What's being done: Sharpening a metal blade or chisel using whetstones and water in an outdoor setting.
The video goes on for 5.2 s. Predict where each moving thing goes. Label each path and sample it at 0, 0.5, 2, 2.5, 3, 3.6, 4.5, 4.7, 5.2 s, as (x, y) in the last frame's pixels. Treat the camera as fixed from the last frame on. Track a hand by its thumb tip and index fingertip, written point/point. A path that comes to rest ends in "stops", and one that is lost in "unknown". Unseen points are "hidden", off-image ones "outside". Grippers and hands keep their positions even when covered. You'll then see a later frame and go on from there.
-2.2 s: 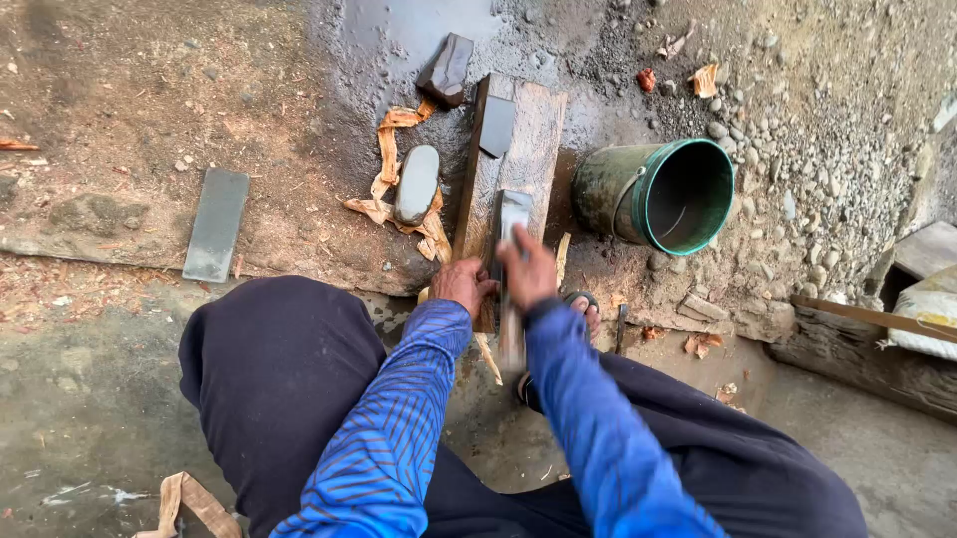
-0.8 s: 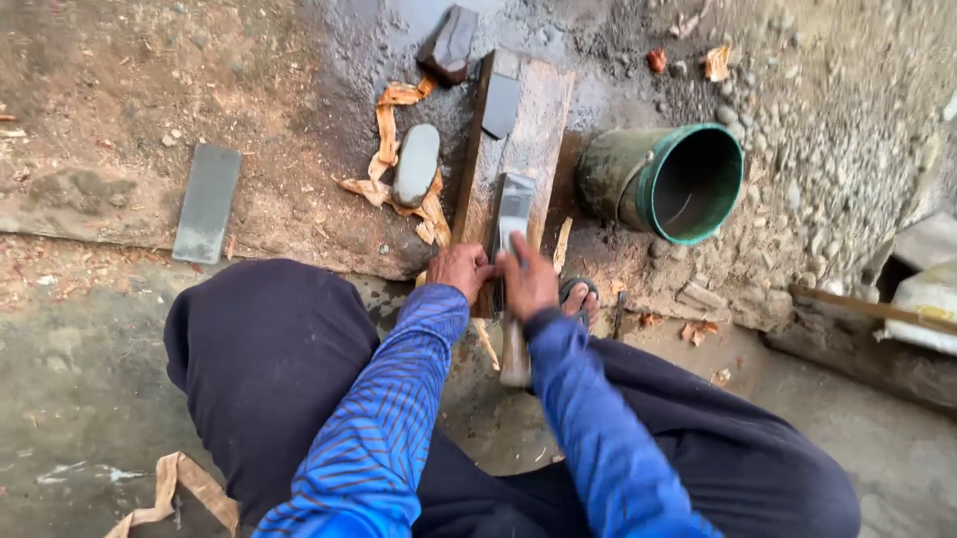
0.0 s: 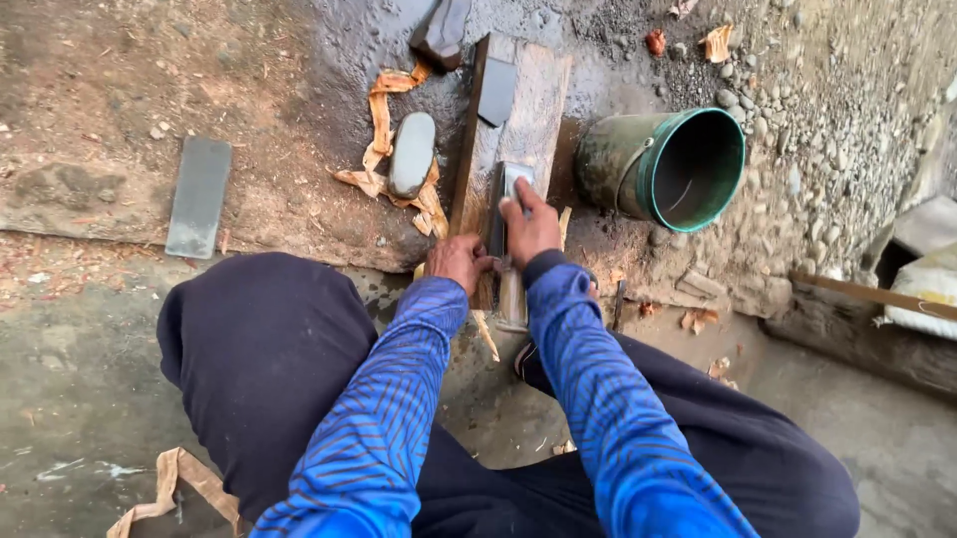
wide chisel with wooden handle: (511, 251) (508, 297) (501, 307) (673, 217) (665, 238) (654, 270) (518, 259) (515, 267) (514, 292)
left hand: (491, 262)/(479, 258) (488, 257)/(477, 253) (489, 259)/(475, 255) (491, 258)/(472, 254) (499, 242)/(482, 240) (504, 255)/(485, 250) (494, 263)/(494, 216) (502, 260)/(531, 204) (513, 307)/(535, 225)
right hand: (508, 213)/(518, 193) (501, 254)/(515, 230) (495, 244)/(507, 221) (660, 172)/(697, 157) (633, 170)/(629, 158) (692, 236)/(637, 232) (513, 223)/(528, 197) (515, 216)/(518, 195) (517, 241)/(519, 218)

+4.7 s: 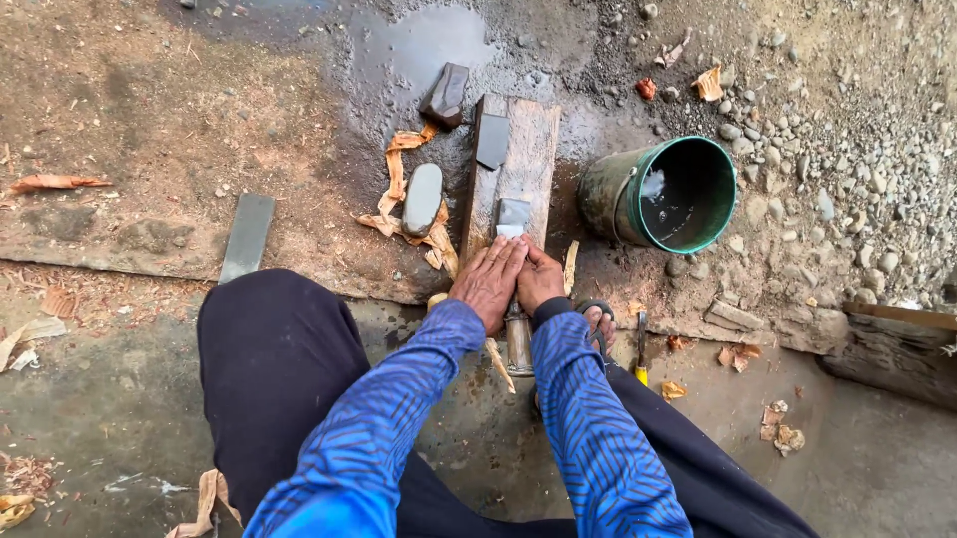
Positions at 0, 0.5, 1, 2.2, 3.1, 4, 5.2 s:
wide chisel with wooden handle: (514, 300) (512, 324) (509, 303) (507, 315) (502, 303) (499, 342) (505, 300)
left hand: (498, 294)/(518, 241) (506, 338)/(521, 260) (498, 328)/(522, 243) (493, 317)/(518, 252) (488, 321)/(516, 242) (485, 341)/(512, 262) (497, 317)/(517, 241)
right hand: (515, 253)/(518, 234) (518, 277)/(519, 255) (517, 260)/(515, 240) (515, 269)/(511, 250) (514, 266)/(513, 242) (511, 278)/(512, 261) (512, 270)/(508, 253)

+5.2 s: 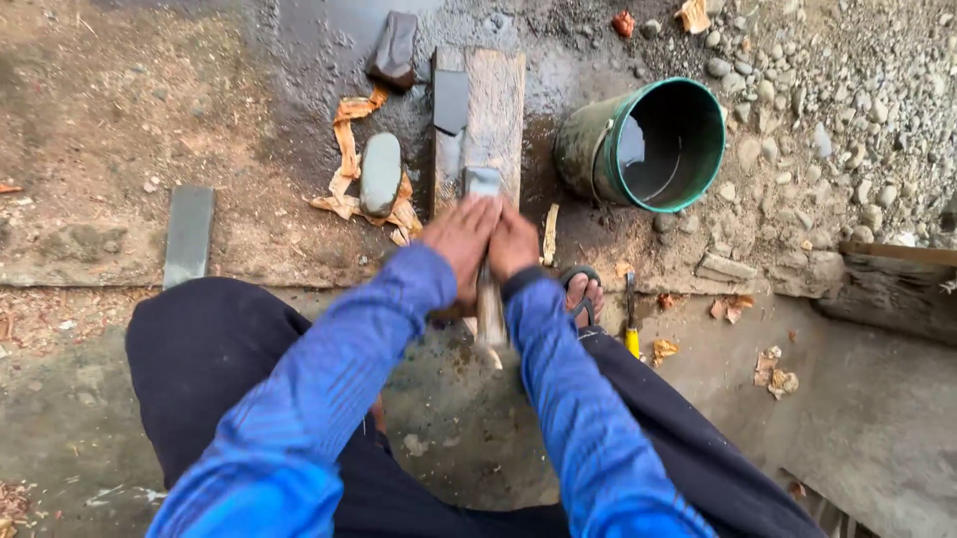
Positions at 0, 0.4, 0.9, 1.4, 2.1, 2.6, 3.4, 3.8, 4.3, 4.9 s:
wide chisel with wooden handle: (487, 266) (489, 260) (486, 309) (493, 264) (486, 275) (481, 302) (490, 292) (491, 272) (507, 212) (702, 129)
left hand: (478, 287)/(494, 203) (474, 284)/(492, 201) (470, 308)/(493, 225) (479, 286)/(501, 204) (470, 301)/(493, 210) (463, 315)/(483, 220) (471, 306)/(489, 218) (471, 294)/(491, 204) (485, 239)/(493, 133) (531, 184)/(479, 64)
right hand: (496, 231)/(491, 212) (492, 222)/(488, 201) (496, 241)/(495, 215) (501, 218)/(499, 198) (497, 224)/(496, 202) (491, 239)/(489, 216) (498, 227)/(493, 206) (496, 220)/(494, 198) (508, 161)/(514, 137) (691, 125)/(698, 91)

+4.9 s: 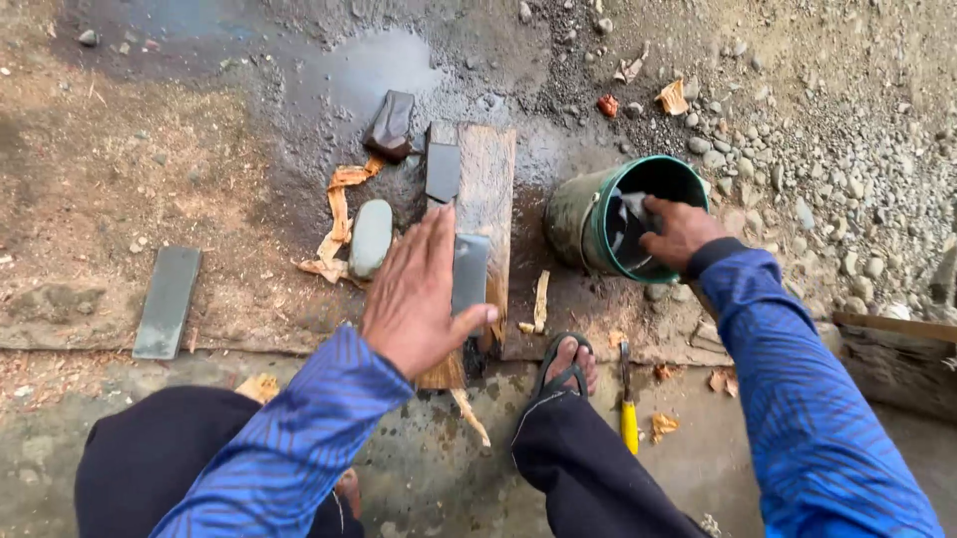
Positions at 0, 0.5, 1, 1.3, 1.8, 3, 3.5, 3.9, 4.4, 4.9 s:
wide chisel with wooden handle: (658, 239) (685, 253) (518, 320) (517, 319) (511, 334) (549, 325) (509, 310) (505, 299) (509, 329) (506, 330)
left hand: (492, 309)/(438, 204) (515, 304)/(462, 213) (542, 292)/(539, 259) (534, 295)/(547, 282) (527, 295)/(541, 276) (469, 232)/(466, 205) (488, 363)/(441, 334) (495, 347)/(449, 329) (487, 354)/(441, 336) (487, 345)/(448, 330)
right hand: (647, 236)/(651, 205) (668, 215)/(666, 219) (528, 309)/(513, 292) (525, 313)/(512, 303) (517, 323)/(499, 307) (540, 306)/(544, 295) (489, 304)/(487, 268) (489, 299)/(488, 266) (489, 326)/(491, 292) (485, 305)/(491, 271)

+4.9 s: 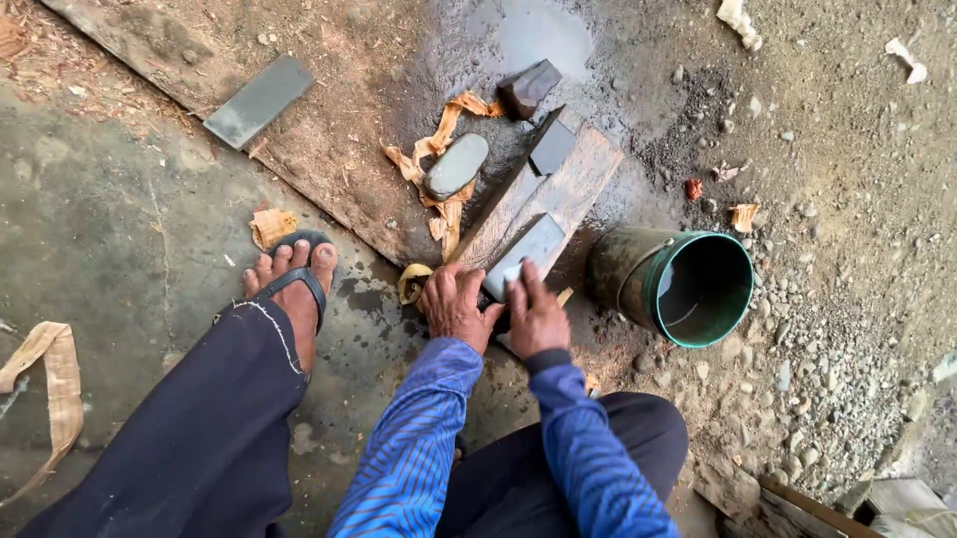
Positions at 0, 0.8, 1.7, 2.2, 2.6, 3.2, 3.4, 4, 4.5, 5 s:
wide chisel with wooden handle: (523, 303) (553, 238) (514, 302) (557, 237) (560, 233) (549, 252) (520, 303) (548, 279) (548, 288) (573, 313)
right hand: (524, 269)/(539, 248) (536, 235)/(552, 218) (512, 272)/(527, 248) (536, 237)/(552, 218) (539, 230)/(556, 214) (531, 249)/(546, 231) (519, 273)/(536, 250) (524, 270)/(540, 253) (540, 260)/(557, 243) (617, 248)/(578, 268)

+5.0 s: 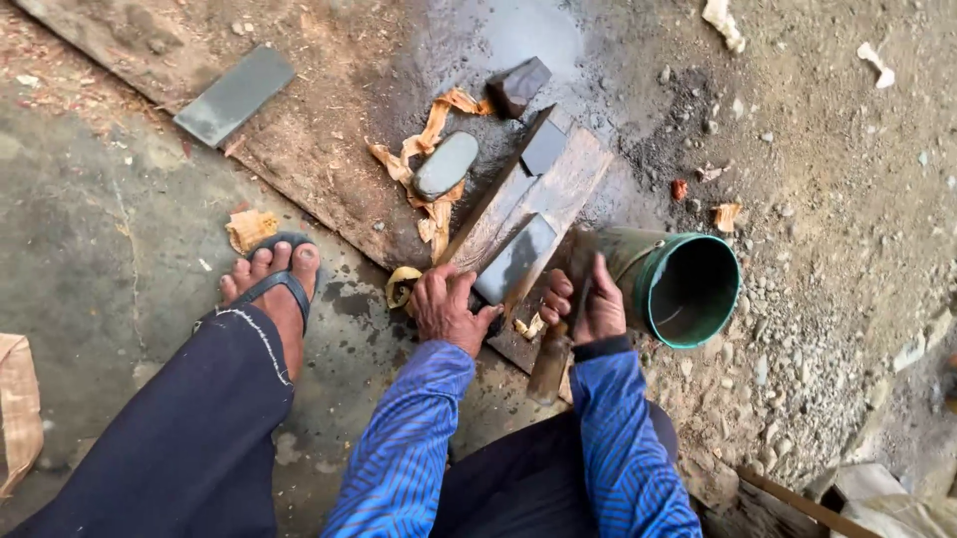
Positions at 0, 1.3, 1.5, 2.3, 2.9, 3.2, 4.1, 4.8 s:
wide chisel with wooden handle: (565, 317) hidden hidden (551, 275) (518, 304) (520, 299) (579, 287) (523, 303)
right hand: (609, 251)/(571, 271) (651, 283)/(648, 276) (673, 292)/(670, 282) (533, 260)/(544, 234) (517, 272)/(529, 246) (518, 267)/(532, 242) (607, 224)/(588, 239) (518, 271)/(531, 247)

